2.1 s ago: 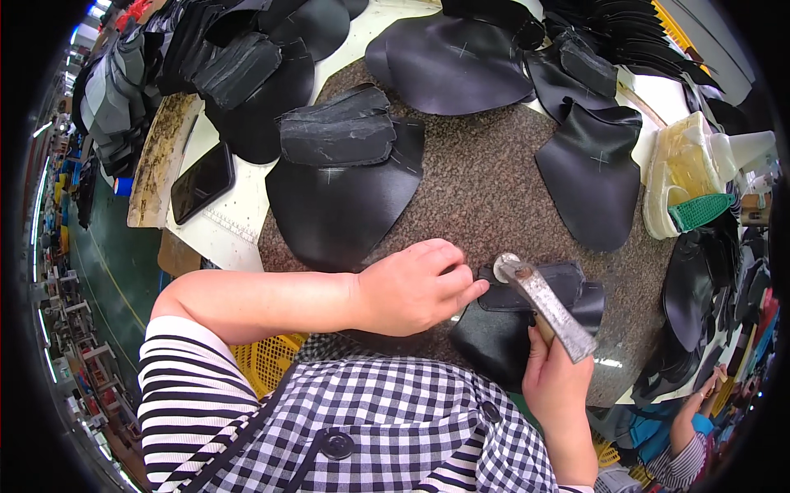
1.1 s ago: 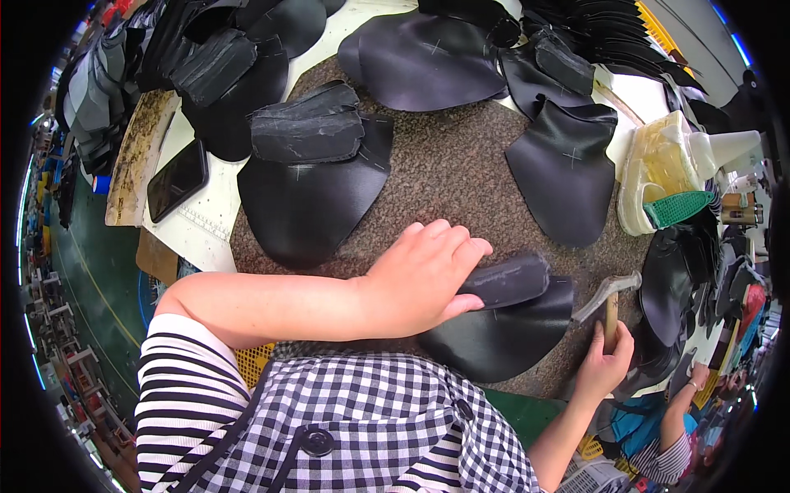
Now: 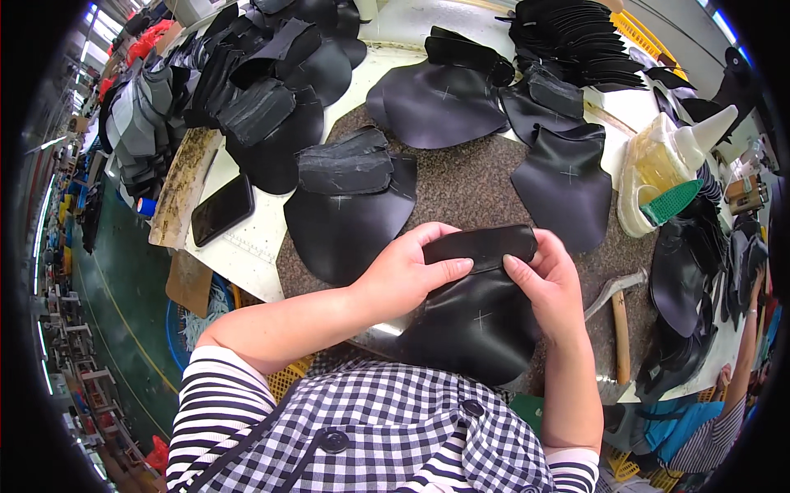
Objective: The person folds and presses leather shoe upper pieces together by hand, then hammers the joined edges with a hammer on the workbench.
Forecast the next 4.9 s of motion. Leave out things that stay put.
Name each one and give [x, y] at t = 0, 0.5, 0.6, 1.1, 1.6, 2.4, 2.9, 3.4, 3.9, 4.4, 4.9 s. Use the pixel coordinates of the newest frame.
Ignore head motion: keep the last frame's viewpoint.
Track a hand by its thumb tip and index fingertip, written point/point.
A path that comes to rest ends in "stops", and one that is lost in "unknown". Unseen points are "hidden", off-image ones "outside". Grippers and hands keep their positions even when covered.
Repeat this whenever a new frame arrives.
black leather shoe upper: [478, 308] [475, 294] [474, 295] [470, 306] [473, 306] [479, 294] [488, 324] stops
left hand: [473, 266]/[473, 247] [470, 277]/[479, 241] [472, 272]/[480, 240] [474, 272]/[469, 265] [476, 269]/[474, 261] [467, 244]/[459, 195] [469, 298]/[475, 288] [471, 310]/[485, 286] [467, 301]/[479, 284] [465, 304]/[475, 284] [476, 284]/[476, 274]
right hand: [508, 258]/[516, 229] [501, 266]/[510, 237] [500, 269]/[510, 239] [502, 273]/[507, 267] [506, 271]/[509, 270] [514, 256]/[545, 196] [503, 308]/[502, 291] [490, 301]/[492, 288] [484, 307]/[486, 294] [484, 302]/[484, 287] [487, 290]/[486, 285]

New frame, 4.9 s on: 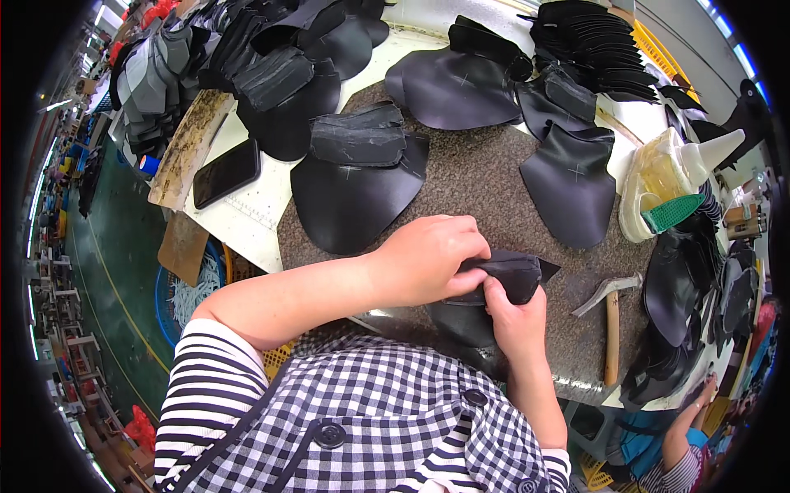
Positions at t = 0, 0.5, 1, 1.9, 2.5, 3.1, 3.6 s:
left hand: [477, 267]/[478, 258] [483, 252]/[483, 245] [476, 258]/[475, 251] [469, 270]/[470, 260] [475, 261]/[483, 251] [480, 270]/[481, 261] [488, 260]/[485, 256]
right hand: [487, 275]/[486, 271] [486, 271]/[484, 272] [487, 267]/[479, 280] [481, 274]/[476, 286] [488, 273]/[481, 285] stops

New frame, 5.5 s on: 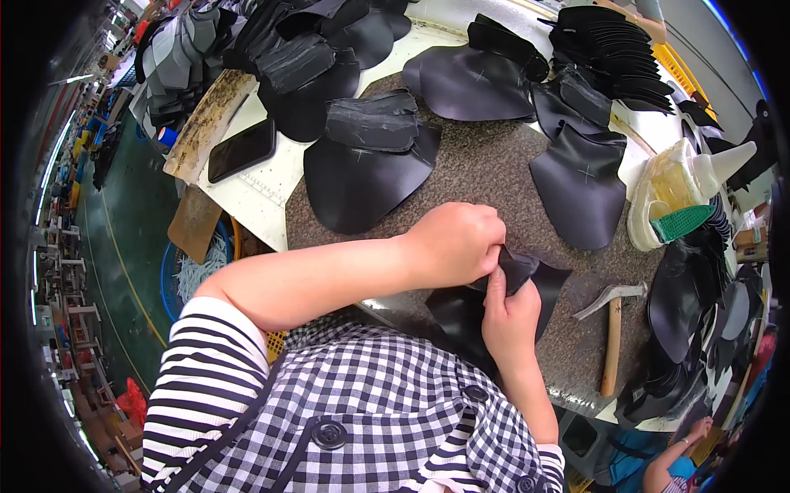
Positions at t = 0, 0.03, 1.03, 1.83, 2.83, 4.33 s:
left hand: [491, 254]/[496, 247] [493, 249]/[498, 244] [483, 254]/[485, 248] [485, 251]/[486, 244] [491, 287]/[503, 241] [471, 260]/[485, 251]
right hand: [495, 266]/[491, 274] [496, 267]/[492, 270] [492, 270]/[488, 277] [494, 269]/[489, 280] [507, 258]/[497, 276] [509, 292]/[536, 253]

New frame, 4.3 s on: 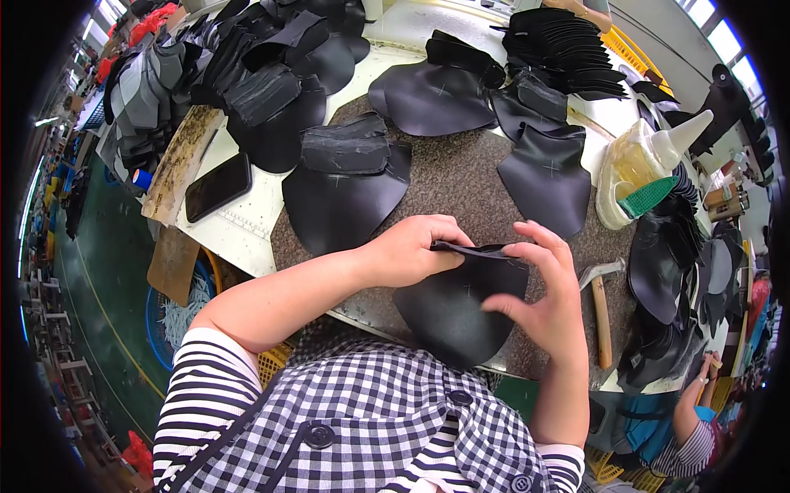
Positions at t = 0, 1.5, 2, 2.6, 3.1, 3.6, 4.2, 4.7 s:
hammer with wooden handle: [600, 308] [600, 308] [600, 308] [600, 308] [556, 302] [543, 294] [598, 319] [594, 324]
black leather shoe upper: [463, 299] [484, 287] [483, 285] [486, 283] [487, 286] [483, 286] [475, 277] [482, 318]
left hand: [456, 264]/[468, 255] [465, 299]/[492, 270] [462, 298]/[491, 269] [466, 295]/[505, 251] [468, 298]/[494, 257] [475, 297]/[494, 262] [487, 239]/[482, 206] [473, 293]/[497, 280]
right hand: [497, 288]/[517, 248] [511, 244]/[520, 239] [508, 243]/[520, 233] [596, 327]/[618, 301] [554, 322]/[558, 314] [531, 305]/[539, 296] [589, 336]/[605, 332] [515, 316]/[536, 290]

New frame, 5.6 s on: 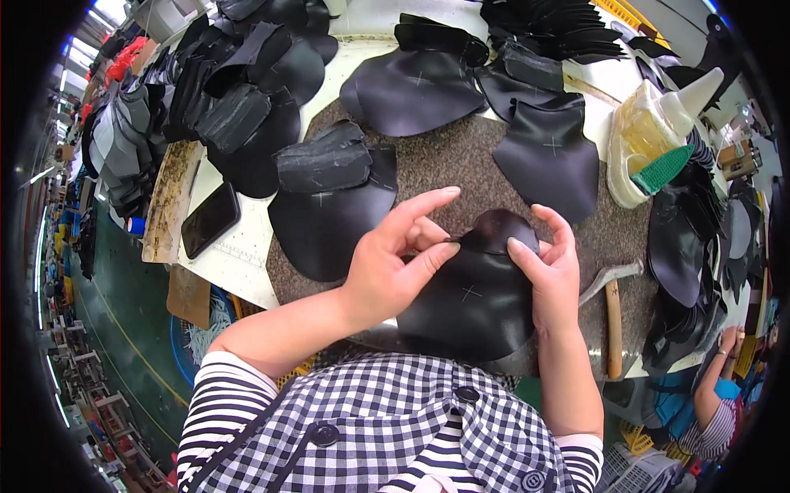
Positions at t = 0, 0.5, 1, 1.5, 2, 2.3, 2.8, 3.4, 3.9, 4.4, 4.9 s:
black leather shoe upper: [473, 291] [457, 285] [457, 294] [453, 282] [458, 283] [457, 279] [473, 246] [466, 240] [437, 224] [440, 220] [470, 256]
left hand: [451, 254]/[465, 217] [456, 257]/[455, 229] [462, 261]/[451, 253] [458, 245]/[449, 237] [455, 243]/[452, 233] [455, 244]/[454, 222] [457, 319]/[509, 309] [455, 286]/[480, 246] [450, 295]/[472, 256] [446, 290]/[458, 254] [416, 291]/[450, 279]
right hand: [514, 242]/[530, 212] [488, 261]/[493, 241] [491, 261]/[494, 256] [492, 246]/[496, 245] [497, 248]/[498, 245] [500, 247]/[503, 239] [557, 223]/[563, 200] [529, 260]/[535, 245] [491, 231]/[478, 222] [507, 237]/[511, 210] [524, 245]/[504, 227]

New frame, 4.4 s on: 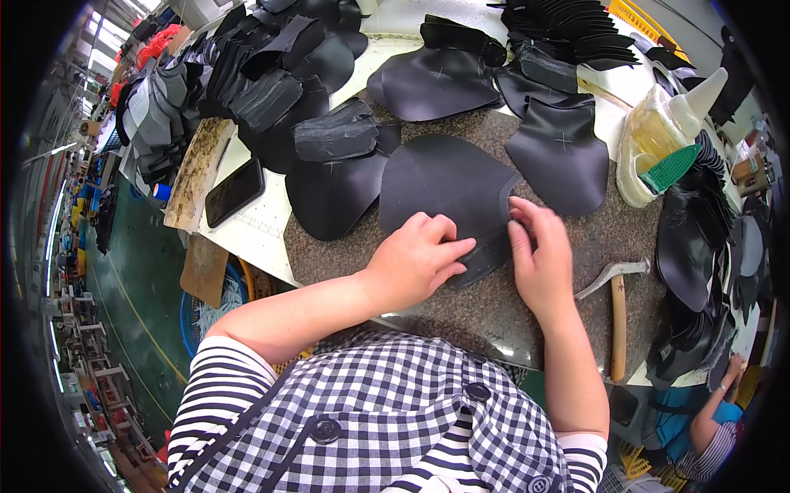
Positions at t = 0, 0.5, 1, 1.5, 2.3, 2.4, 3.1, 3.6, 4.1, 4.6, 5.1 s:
black leather shoe upper: [454, 207] [479, 238] [470, 287] [485, 301] [467, 256] [467, 256] [467, 256] [467, 256] [467, 256] [480, 236] [458, 252]
black leather shoe upper: [560, 154] [560, 154] [560, 154] [560, 154] [541, 150] [528, 160] [503, 171] [511, 169] [522, 164] [518, 146] [518, 146]
left hand: [454, 273]/[468, 237] [424, 263]/[456, 249] [472, 247]/[481, 226] [449, 258]/[424, 246] [522, 125]/[522, 118] [511, 133]/[513, 128] [479, 160]/[482, 160] [472, 162]/[476, 164] [439, 176]/[447, 154] [453, 181]/[453, 167] [464, 182]/[449, 158]
right hand: [516, 224]/[521, 198] [529, 225]/[511, 208] [502, 240]/[505, 227] [519, 255]/[526, 244] [563, 189]/[571, 160] [567, 163]/[578, 129] [524, 181]/[528, 178] [531, 185]/[532, 178] [545, 181]/[549, 167] [531, 195]/[528, 184] [484, 279]/[514, 205]

